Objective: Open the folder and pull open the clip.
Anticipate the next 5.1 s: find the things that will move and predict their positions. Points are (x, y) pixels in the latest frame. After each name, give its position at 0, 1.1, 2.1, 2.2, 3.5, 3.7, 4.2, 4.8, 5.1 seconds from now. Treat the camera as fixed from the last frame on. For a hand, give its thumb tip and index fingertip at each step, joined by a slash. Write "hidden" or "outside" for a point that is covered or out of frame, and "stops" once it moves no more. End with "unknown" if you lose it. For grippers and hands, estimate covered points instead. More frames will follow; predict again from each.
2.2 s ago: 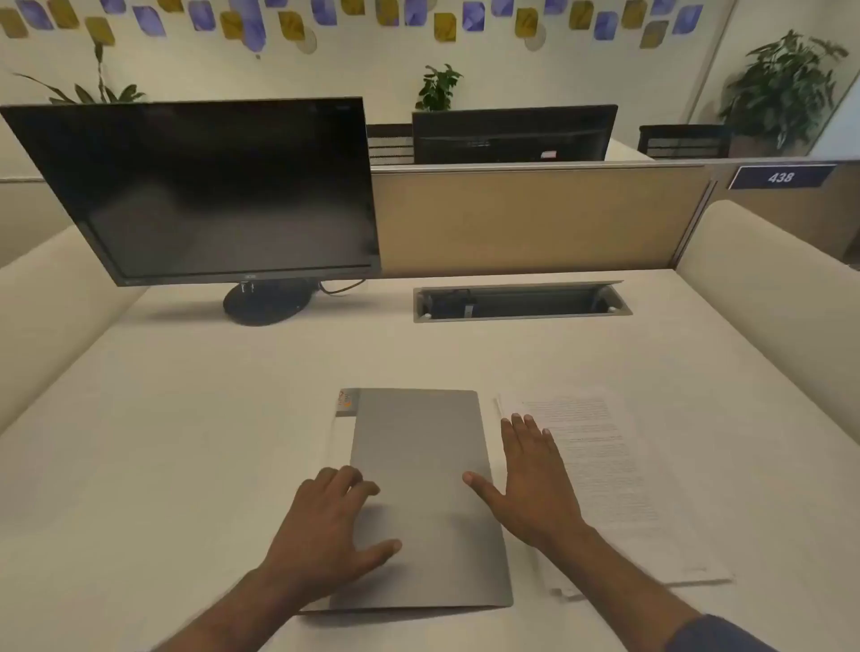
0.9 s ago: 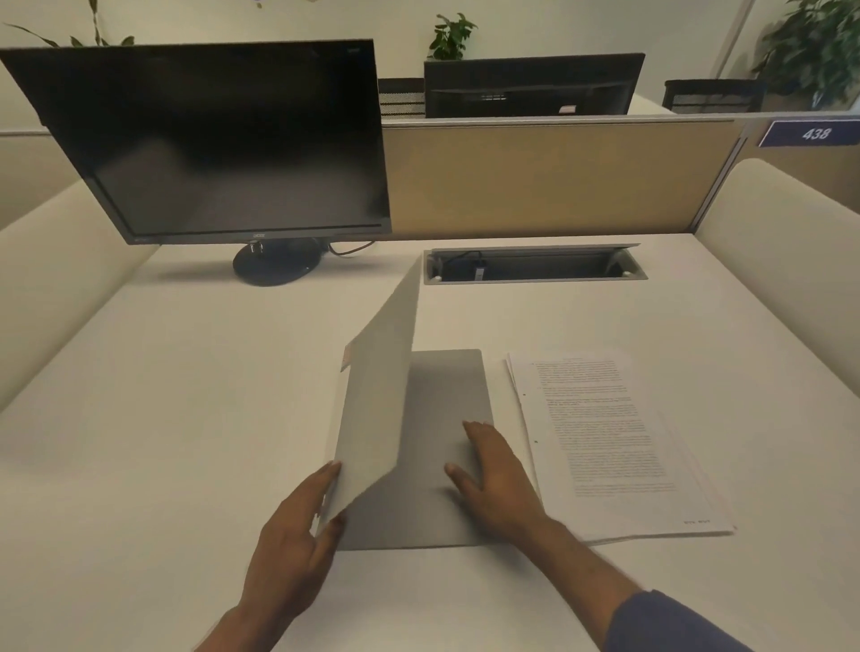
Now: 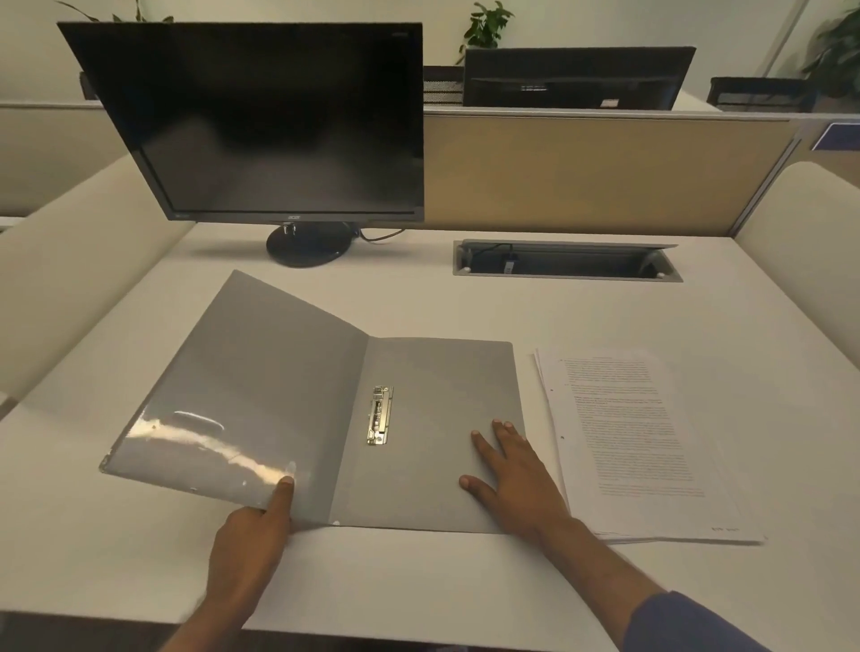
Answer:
left hand: (283, 476)/(294, 527) (395, 463)/(346, 410) (394, 463)/(345, 409) (392, 464)/(343, 408) (395, 462)/(346, 410) (395, 462)/(347, 410) (395, 462)/(347, 411) (395, 462)/(346, 411) (402, 441)/(369, 400)
right hand: (463, 471)/(476, 426) (458, 470)/(474, 429) (370, 432)/(413, 403) (369, 433)/(413, 402) (367, 381)/(368, 391) (375, 363)/(375, 378) (388, 365)/(391, 383) (469, 380)/(460, 377) (528, 386)/(522, 380)

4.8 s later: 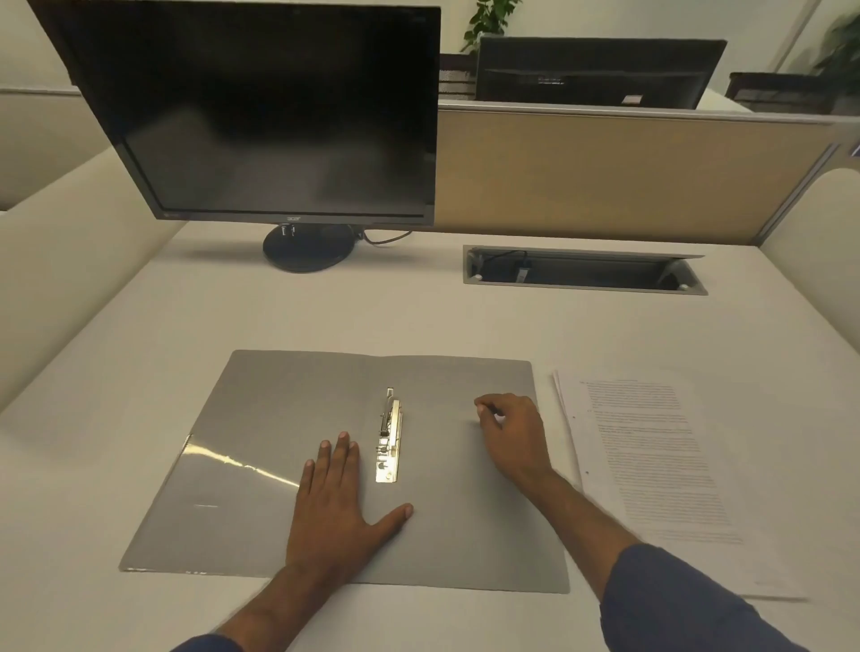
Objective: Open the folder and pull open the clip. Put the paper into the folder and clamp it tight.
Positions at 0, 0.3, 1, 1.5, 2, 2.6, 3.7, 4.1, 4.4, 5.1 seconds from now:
stack of printed white paper: (661, 475) (661, 475) (661, 475) (661, 483) (674, 479) (677, 480) (618, 446) (558, 448) (524, 450) (526, 447)
left hand: (406, 502)/(350, 439) (414, 480)/(376, 428) (576, 473)/(541, 430) (636, 464)/(623, 463) (653, 461)/(631, 457) (662, 440)/(605, 431) (552, 451)/(556, 432) (497, 447)/(501, 424) (463, 442)/(469, 424) (366, 459)/(347, 418)
right hand: (485, 407)/(476, 403) (551, 417)/(545, 408) (685, 448)/(706, 439) (665, 452)/(692, 440) (667, 455)/(692, 439) (668, 455)/(693, 438) (662, 431)/(694, 419) (607, 448)/(584, 428) (570, 446)/(553, 424) (567, 444)/(556, 427)

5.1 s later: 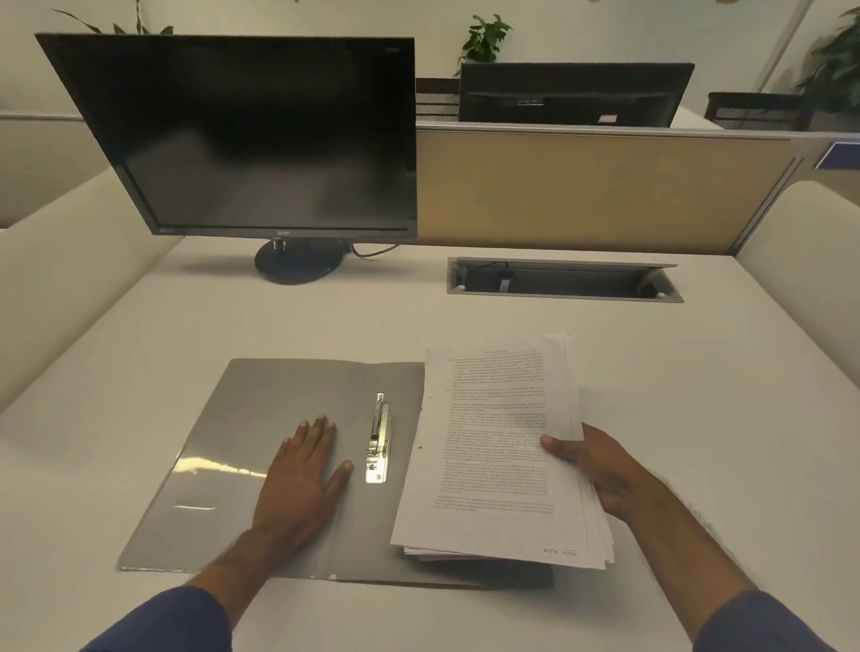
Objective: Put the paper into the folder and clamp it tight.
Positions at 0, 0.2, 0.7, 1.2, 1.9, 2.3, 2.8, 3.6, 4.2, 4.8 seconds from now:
gray plastic folder with metal clip: (355, 464) (382, 466) (416, 468) stops
stack of printed white paper: (497, 446) (512, 448) (527, 461) (526, 469) stops
left hand: (344, 460)/(328, 421) (373, 460)/(356, 420) (405, 462)/(389, 422) (430, 467)/(411, 435) (473, 529)/(444, 486) (491, 590)/(447, 472) (489, 588)/(449, 478) (490, 582)/(446, 479) (492, 583)/(444, 484) (492, 583)/(440, 484)
right hand: (536, 443)/(528, 428) (549, 444)/(540, 430) (564, 455)/(552, 441) (560, 465)/(552, 449) (565, 460)/(579, 456) (573, 467)/(583, 464) (593, 484)/(594, 488) (625, 537)/(610, 539) (626, 550)/(623, 551) (611, 488)/(619, 506)

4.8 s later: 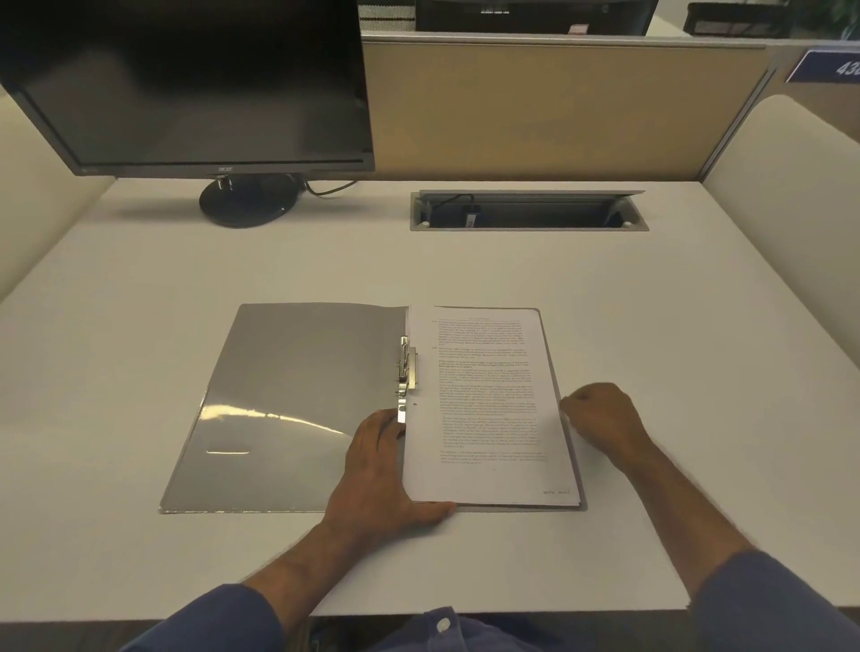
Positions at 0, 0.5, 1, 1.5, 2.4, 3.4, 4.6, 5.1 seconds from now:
right hand: (569, 409)/(576, 425) (458, 331)/(457, 308) (428, 321)/(434, 306) (422, 318)/(429, 308) (521, 308)/(501, 306) (554, 349)/(545, 354) (597, 429)/(582, 433) (603, 439)/(589, 449)

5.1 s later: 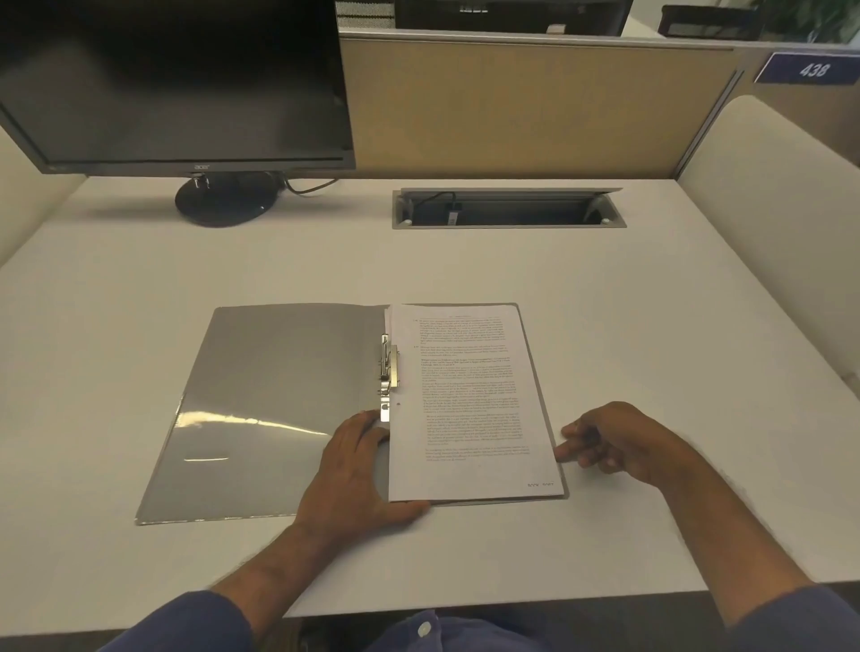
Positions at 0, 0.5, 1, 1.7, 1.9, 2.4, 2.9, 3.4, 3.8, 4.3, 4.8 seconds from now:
left hand: (427, 502)/(392, 429) (428, 502)/(388, 425) (428, 502)/(390, 425) (429, 501)/(389, 427) (429, 501)/(389, 427) (392, 384)/(368, 364) (382, 347)/(387, 345) (379, 392)/(384, 380) (386, 393)/(382, 392) (393, 418)/(364, 382) (393, 414)/(367, 379)
right hand: (584, 431)/(571, 441) (547, 405)/(531, 386) (540, 398)/(530, 384) (447, 390)/(477, 348) stops

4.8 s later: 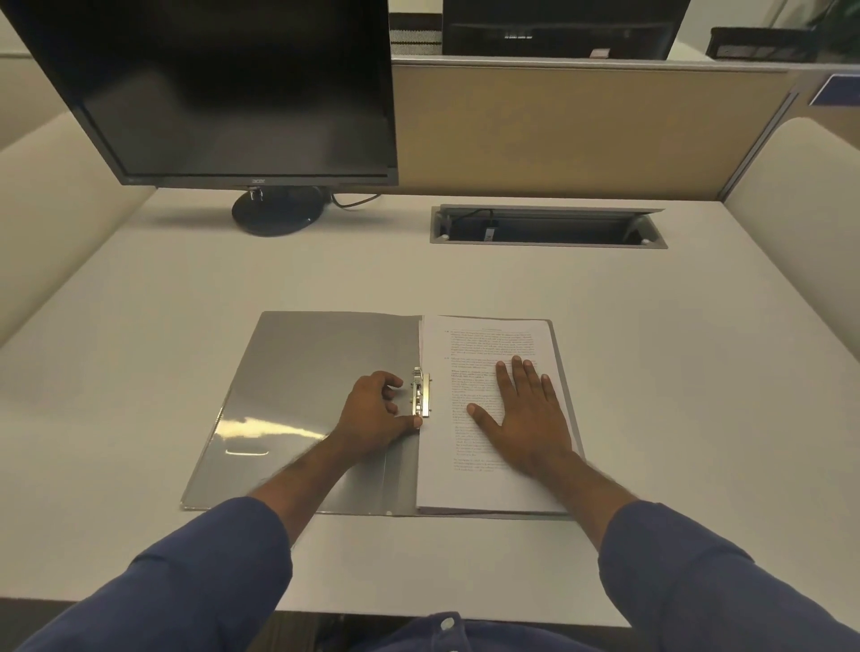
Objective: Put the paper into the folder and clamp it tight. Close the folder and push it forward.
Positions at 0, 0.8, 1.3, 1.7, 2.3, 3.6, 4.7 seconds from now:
gray plastic folder with metal clip: (399, 410) (399, 410) (400, 410) (397, 413) (455, 405) (494, 412) (477, 385)
left hand: (424, 422)/(400, 386) (309, 394)/(266, 383) (288, 388)/(245, 381) (241, 347)/(241, 305) (409, 357)/(419, 333) (447, 413)/(408, 377) (419, 387)/(413, 373)
right hand: (475, 403)/(504, 361) (476, 403)/(504, 359) (477, 402)/(504, 357) (477, 401)/(505, 357) (497, 367)/(518, 341) (546, 421)/(561, 395) (533, 383)/(547, 376)

